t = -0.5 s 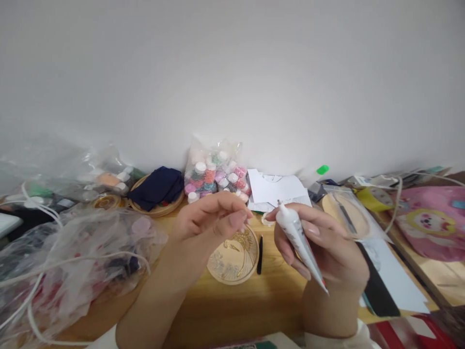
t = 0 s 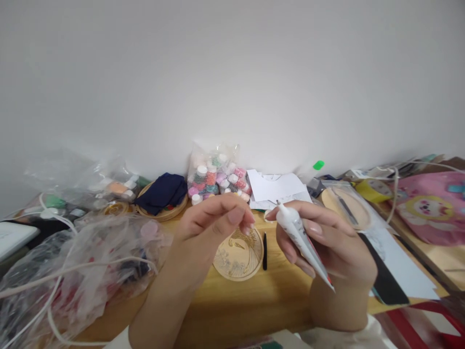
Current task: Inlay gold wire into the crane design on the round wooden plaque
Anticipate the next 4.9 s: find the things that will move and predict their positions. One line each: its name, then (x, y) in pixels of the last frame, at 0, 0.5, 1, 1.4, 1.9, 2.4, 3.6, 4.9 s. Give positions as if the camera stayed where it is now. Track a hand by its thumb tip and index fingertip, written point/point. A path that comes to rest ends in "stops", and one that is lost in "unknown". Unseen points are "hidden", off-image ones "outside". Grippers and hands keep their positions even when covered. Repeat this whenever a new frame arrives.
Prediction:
thin gold wire piece: (258, 215) (262, 221) (261, 219) (261, 219) (264, 219) (267, 219) (266, 221) (268, 223)
left hand: (244, 208)/(252, 228) (251, 213)/(257, 225) (257, 220)/(254, 222) (247, 214)/(253, 223) (252, 215)/(261, 220) (257, 216)/(263, 199) (260, 223)/(252, 204) (266, 226)/(259, 207)

